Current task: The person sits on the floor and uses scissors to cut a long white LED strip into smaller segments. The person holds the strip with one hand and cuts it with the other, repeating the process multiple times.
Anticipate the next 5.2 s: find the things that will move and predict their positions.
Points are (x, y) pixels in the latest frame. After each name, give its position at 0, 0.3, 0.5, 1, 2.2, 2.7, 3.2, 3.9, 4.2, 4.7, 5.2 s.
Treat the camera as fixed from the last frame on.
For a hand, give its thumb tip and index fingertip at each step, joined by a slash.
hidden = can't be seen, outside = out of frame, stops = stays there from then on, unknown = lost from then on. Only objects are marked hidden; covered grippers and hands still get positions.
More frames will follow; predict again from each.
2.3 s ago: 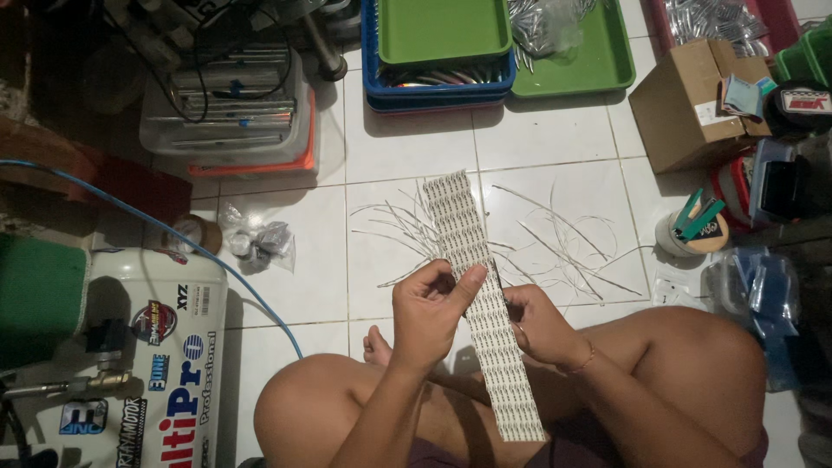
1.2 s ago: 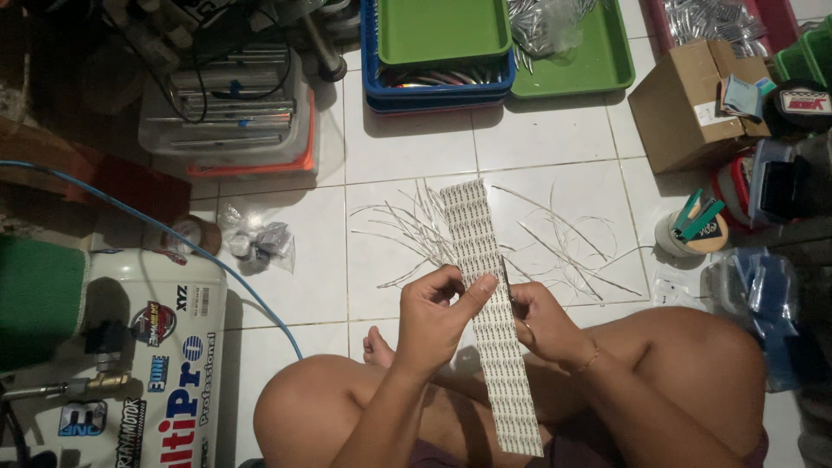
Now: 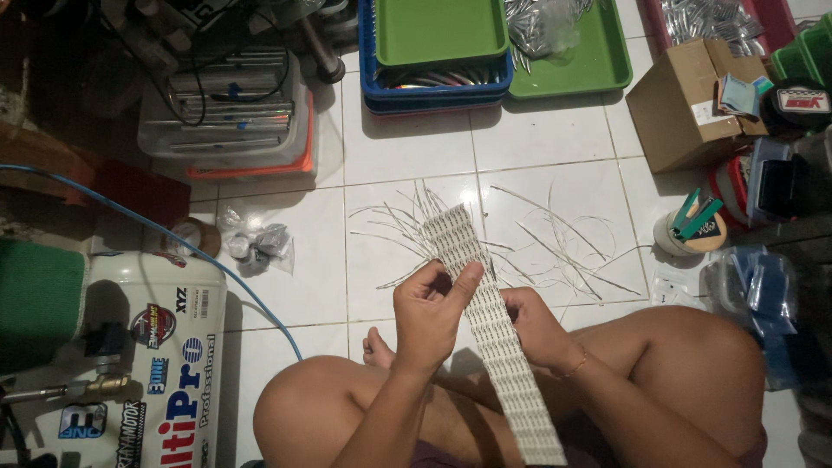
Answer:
long white patterned strip: (495, 338) (491, 338) (495, 340) (494, 333) (501, 337) (506, 360) (498, 360) (505, 362) stops
left hand: (477, 275)/(463, 301) (480, 283)/(470, 298) (485, 279)/(469, 304) (489, 285)/(474, 291) (487, 275)/(477, 273) (487, 283)/(473, 304) (487, 281)/(469, 309) (493, 285)/(478, 309) (493, 286)/(480, 310) (499, 286)/(482, 315) (499, 290)/(479, 316)
right hand: (480, 336)/(483, 335) (480, 325)/(481, 332) (469, 341)/(469, 343) (480, 333)/(480, 331) (486, 328)/(485, 329) (480, 326)/(486, 331) (475, 320)/(492, 336) (480, 323)/(482, 325) (480, 329)/(483, 329) (486, 332)/(486, 329) (487, 319)/(492, 331)

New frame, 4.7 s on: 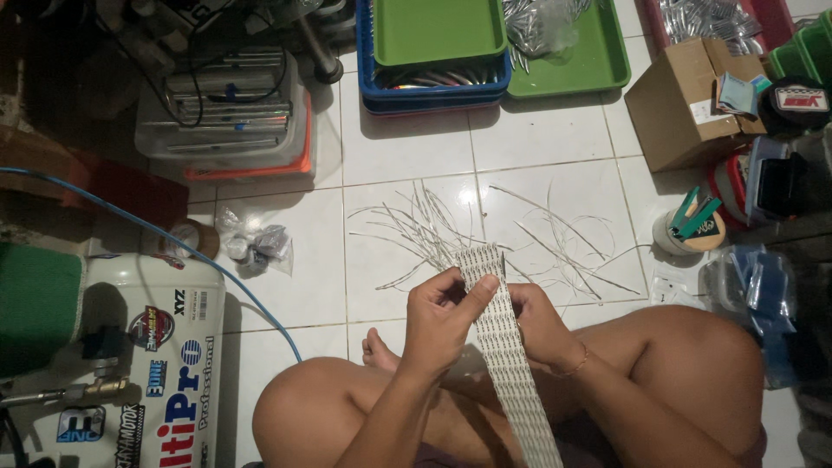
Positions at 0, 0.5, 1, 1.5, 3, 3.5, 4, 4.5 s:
long white patterned strip: (507, 364) (503, 364) (506, 354) (504, 363) (551, 232) (446, 177) (416, 165) (423, 177)
metal scissors: (506, 276) (507, 277) (504, 275) (504, 271) (593, 222) (530, 247) (487, 281) (490, 284)
left hand: (497, 286)/(480, 315) (498, 291)/(478, 317) (484, 275)/(479, 274) (492, 280)/(491, 276) (551, 308)/(542, 291) (490, 267)/(485, 267) (461, 258)/(457, 260) (469, 259)/(467, 261)
right hand: (485, 332)/(485, 329) (486, 319)/(491, 331) (487, 319)/(485, 321) (490, 322)/(485, 325) (535, 240)/(553, 252) (486, 274)/(500, 278) (469, 315)/(490, 321) (476, 309)/(494, 323)

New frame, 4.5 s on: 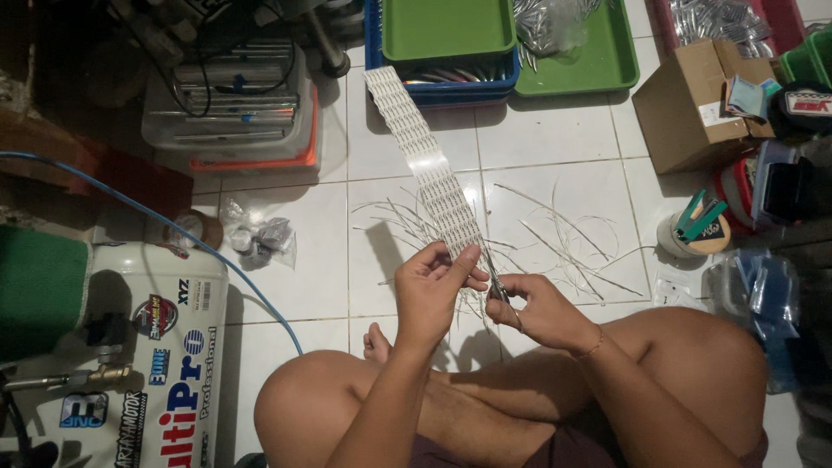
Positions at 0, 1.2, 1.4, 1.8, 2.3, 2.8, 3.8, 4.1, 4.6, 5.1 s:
long white patterned strip: (432, 173) (449, 176) (450, 174) (448, 179) (436, 194) (435, 172) (436, 194) (454, 192) (470, 200) (465, 202)
metal scissors: (495, 282) (502, 286) (504, 287) (503, 287) (502, 290) (500, 290) (504, 304) (510, 298) (510, 291) (512, 291)
left hand: (476, 256)/(473, 259) (483, 266)/(479, 277) (483, 270)/(479, 279) (485, 269)/(482, 277) (462, 261)/(463, 260) (469, 261)/(465, 270) (478, 267)/(476, 279) (478, 272)/(473, 283) (485, 277)/(477, 288) (489, 278)/(481, 287)
right hand: (481, 307)/(498, 321) (480, 322)/(500, 339) (481, 327)/(504, 341) (482, 324)/(508, 340) (474, 314)/(497, 339) (476, 321)/(498, 342) (477, 323)/(498, 342) (478, 323)/(487, 334) (483, 330)/(496, 338) (481, 335)/(503, 344)

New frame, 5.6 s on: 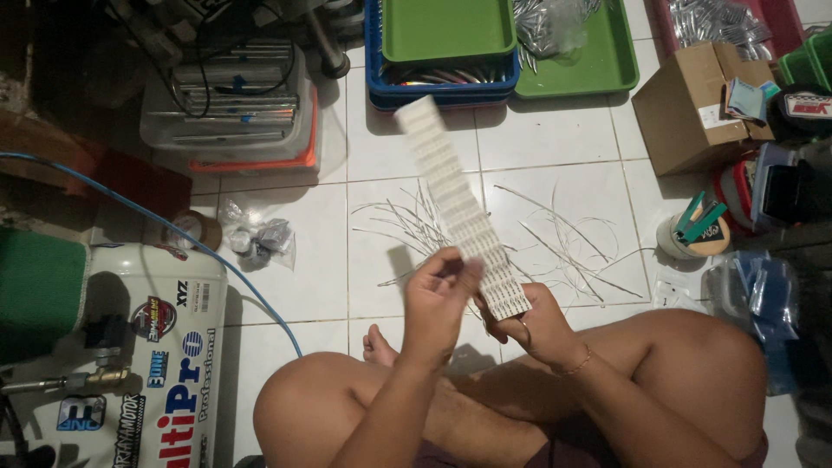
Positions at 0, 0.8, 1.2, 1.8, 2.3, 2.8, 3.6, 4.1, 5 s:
long white patterned strip: (462, 212) (467, 201) (463, 207) (459, 228) (460, 214) (471, 224) (466, 232) (475, 238) (473, 243)
left hand: (477, 267)/(475, 266) (479, 274)/(473, 282) (480, 275)/(475, 279) (469, 262)/(469, 273) (475, 269)/(467, 286) (480, 275)/(475, 285) (472, 263)/(470, 270) (480, 270)/(476, 278) (481, 268)/(479, 274)
right hand: (480, 334)/(497, 343) (485, 331)/(495, 335) (483, 332)/(499, 344) (493, 339)/(490, 339) (478, 330)/(483, 331) (480, 325)/(490, 335) (491, 321)/(488, 328) (485, 323)/(483, 327) (482, 325)/(499, 335)

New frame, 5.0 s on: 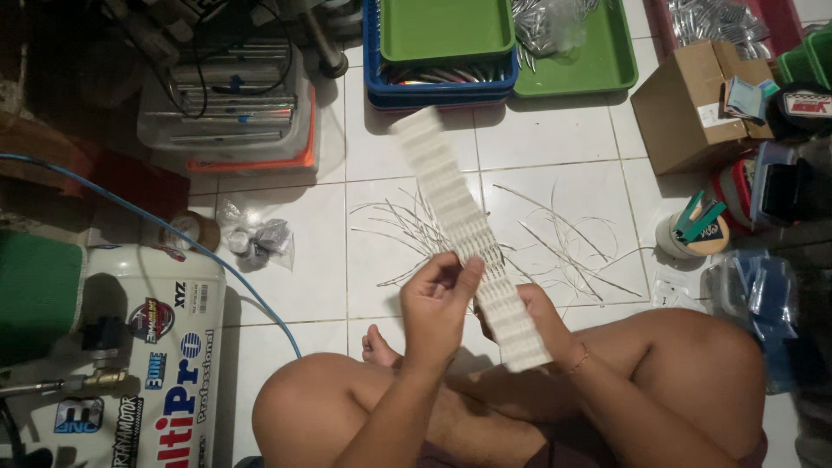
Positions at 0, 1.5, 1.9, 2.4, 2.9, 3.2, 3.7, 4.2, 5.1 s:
long white patterned strip: (472, 243) (483, 259) (483, 264) (489, 270) (491, 272) (497, 274) (491, 285) (489, 293) (501, 297)
right hand: (481, 325)/(498, 335) (465, 308)/(492, 333) (498, 318)/(484, 327) (485, 328)/(490, 332) (497, 327)/(496, 337) (482, 320)/(489, 334) (495, 324)/(490, 325) (479, 335)/(495, 341) (472, 326)/(496, 340)

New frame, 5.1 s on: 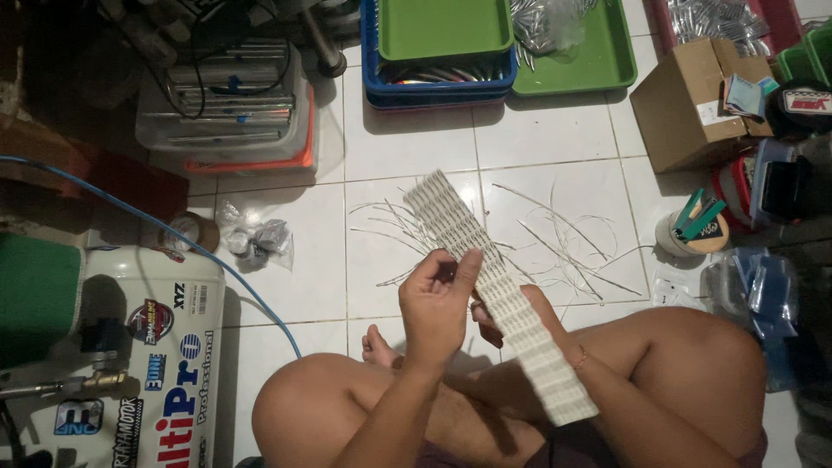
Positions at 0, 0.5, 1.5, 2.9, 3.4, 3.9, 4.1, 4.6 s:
long white patterned strip: (501, 298) (490, 308) (507, 308) (515, 333) (507, 338) (492, 342) (490, 339) (526, 337)
left hand: (471, 262)/(470, 281) (479, 271)/(468, 288) (482, 267)/(479, 274) (490, 272)/(479, 297) (481, 268)/(478, 284) (484, 270)/(474, 286) (483, 272)/(475, 287) (499, 274)/(492, 290)
right hand: (471, 326)/(495, 340) (488, 323)/(488, 331) (482, 319)/(495, 334) (479, 325)/(499, 347) (496, 320)/(489, 325) (480, 327)/(487, 334) (482, 334)/(499, 344) (484, 314)/(494, 332)

